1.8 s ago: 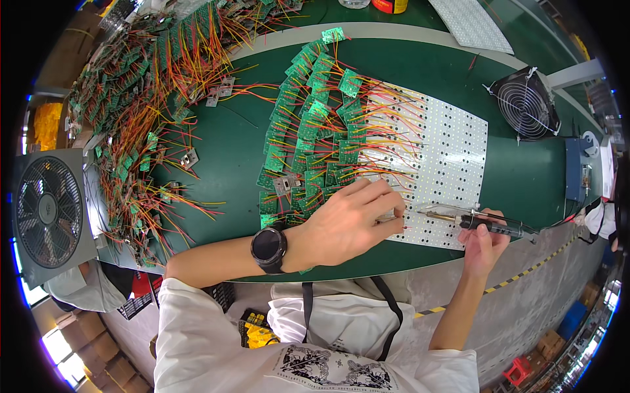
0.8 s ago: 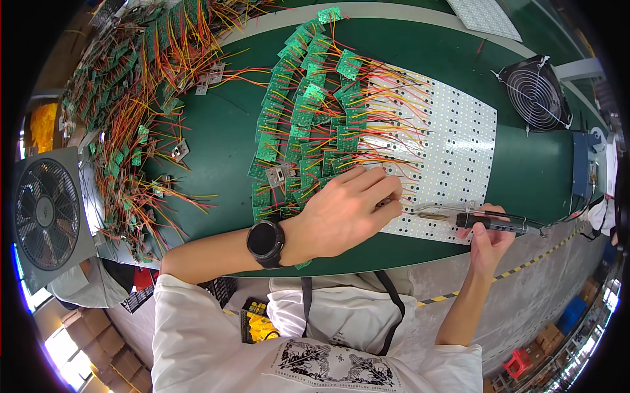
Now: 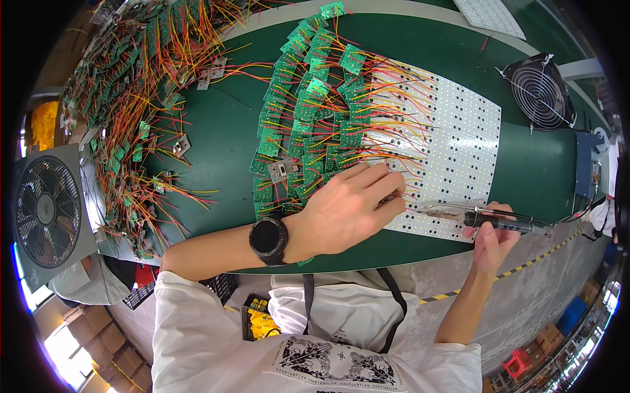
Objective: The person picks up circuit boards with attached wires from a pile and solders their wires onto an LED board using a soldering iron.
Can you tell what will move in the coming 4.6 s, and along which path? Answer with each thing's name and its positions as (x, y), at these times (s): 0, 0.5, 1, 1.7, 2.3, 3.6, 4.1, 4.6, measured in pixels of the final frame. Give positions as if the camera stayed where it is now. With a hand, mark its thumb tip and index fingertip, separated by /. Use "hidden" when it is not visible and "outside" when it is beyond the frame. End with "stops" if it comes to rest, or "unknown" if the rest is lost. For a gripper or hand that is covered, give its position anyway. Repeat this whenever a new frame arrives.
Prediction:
soldering iron: (483, 220) (485, 211) (486, 194) (505, 151) (502, 158) (503, 163) (501, 165) (503, 170)
left hand: (385, 215)/(393, 205) (385, 229)/(395, 213) (310, 238)/(328, 216) (237, 204)/(242, 184) (177, 184)/(167, 161) (344, 227)/(368, 215) (393, 193)/(404, 182) (398, 210)/(405, 204)
right hand: (485, 224)/(488, 211) (483, 212)/(487, 201) (489, 195)/(490, 183) (510, 152)/(507, 145) (509, 156)/(505, 148) (509, 164)/(506, 154) (507, 166)/(506, 155) (509, 171)/(506, 162)

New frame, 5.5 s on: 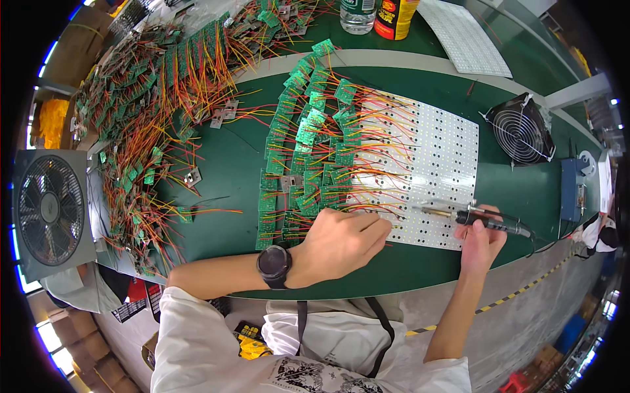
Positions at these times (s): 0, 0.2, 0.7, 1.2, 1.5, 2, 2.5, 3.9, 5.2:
soldering iron: (475, 219) (468, 229) (464, 228) (465, 229) (464, 228) (468, 227) (469, 226) (463, 230) (470, 217)
left hand: (380, 235)/(383, 229) (380, 236)/(382, 229) (378, 236)/(381, 227) (377, 236)/(380, 228) (376, 236)/(381, 228) (379, 237)/(382, 227) (380, 243)/(387, 231) (368, 242)/(379, 227) (186, 216)/(184, 200)
right hand: (476, 221)/(478, 208) (467, 231)/(472, 218) (464, 231)/(469, 218) (463, 231)/(470, 216) (464, 231)/(471, 214) (471, 229)/(475, 212) (470, 228)/(474, 212) (464, 232)/(469, 217) (474, 218)/(474, 205)

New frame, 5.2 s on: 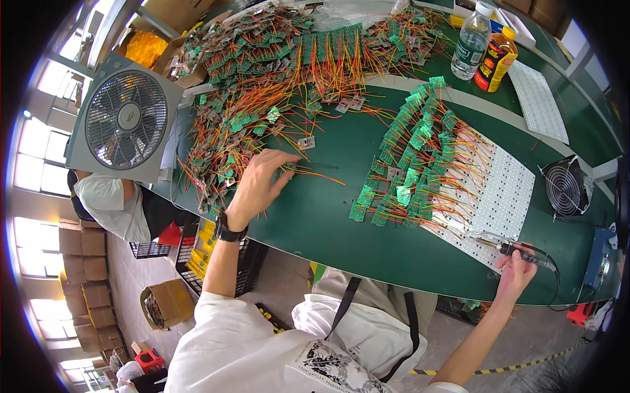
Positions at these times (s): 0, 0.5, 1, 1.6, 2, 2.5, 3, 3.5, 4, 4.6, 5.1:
soldering iron: (513, 252) (513, 252) (514, 253) (512, 257) (512, 262) (505, 263) (505, 262) (504, 261) (513, 260) (513, 259) (506, 263)
small green circuit board with wires: (289, 168) (305, 194) (417, 220) hidden hidden hidden hidden hidden hidden hidden hidden
left hand: (290, 172)/(296, 157) (304, 185)/(305, 181) (416, 202)/(421, 196) (438, 253)/(441, 247) (437, 250)/(445, 241) (436, 249)/(444, 239) (436, 249)/(444, 239) (435, 249)/(443, 240) (443, 255)/(448, 241) (440, 262)/(446, 250) (435, 253)/(448, 241)
right hand: (516, 252)/(518, 242) (516, 252)/(518, 243) (515, 253)/(517, 243) (514, 258)/(519, 250) (510, 262)/(516, 254) (503, 264)/(511, 256) (503, 264)/(509, 256) (504, 264)/(510, 255) (514, 261)/(517, 253) (515, 259)/(517, 251) (507, 265)/(512, 255)

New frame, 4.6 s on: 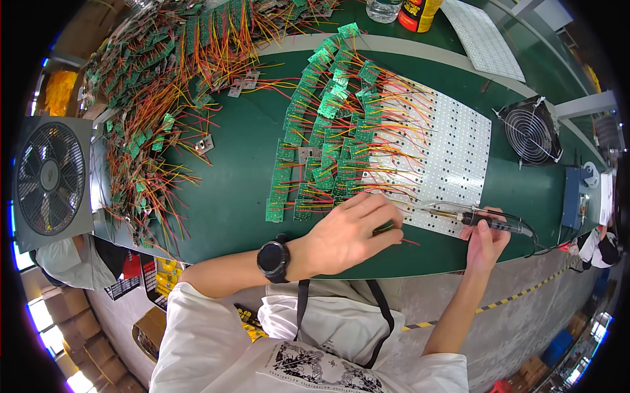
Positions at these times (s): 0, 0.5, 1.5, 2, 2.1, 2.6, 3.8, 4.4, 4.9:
soldering iron: (479, 220) (472, 226) (468, 227) (467, 228) (467, 228) (474, 225) (494, 150) stops
small green circuit board with wires: hidden hidden hidden hidden hidden hidden hidden (192, 146) (197, 198)
left hand: (387, 247)/(393, 232) (382, 234)/(394, 218) (378, 234)/(392, 215) (378, 234)/(392, 215) (378, 234)/(392, 215) (377, 233)/(391, 215) (416, 286)/(427, 261) (208, 140)/(193, 138) (210, 191)/(205, 182)
right hand: (481, 220)/(483, 210) (473, 228)/(477, 215) (466, 231)/(476, 217) (467, 231)/(476, 217) (467, 232)/(476, 217) (476, 229)/(481, 214) (496, 149)/(492, 145) stops

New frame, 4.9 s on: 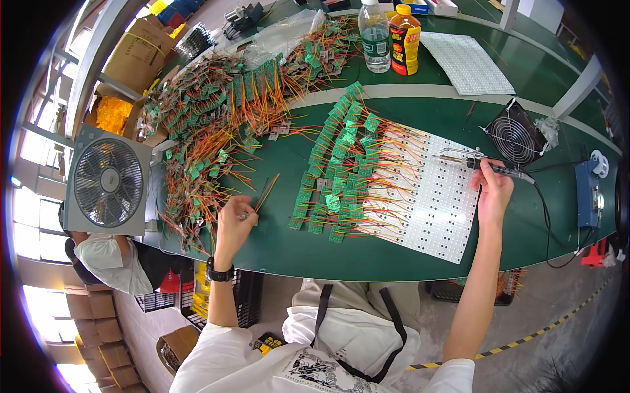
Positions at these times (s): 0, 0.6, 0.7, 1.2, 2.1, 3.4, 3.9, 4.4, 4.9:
soldering iron: (482, 165) (485, 165) (488, 166) (490, 167) (511, 177) (512, 174) (512, 173) (513, 174) (509, 162)
small green circuit board with wires: (242, 215) (266, 224) (274, 223) (268, 220) (355, 141) hidden hidden hidden hidden
left hand: (253, 211)/(250, 204) (261, 214)/(266, 208) (267, 207)/(274, 204) (268, 206)/(279, 193) (357, 110)/(365, 112) (442, 131)/(439, 130) (442, 132)/(439, 131) (438, 133)/(439, 133) (435, 137)/(436, 136)
right hand: (485, 162)/(482, 160) (490, 163)/(487, 159) (492, 164)/(490, 160) (495, 165)/(491, 161) (507, 170)/(506, 166) (514, 170)/(511, 168) (516, 169)/(513, 167) (515, 171)/(515, 167) (509, 160)/(507, 157)

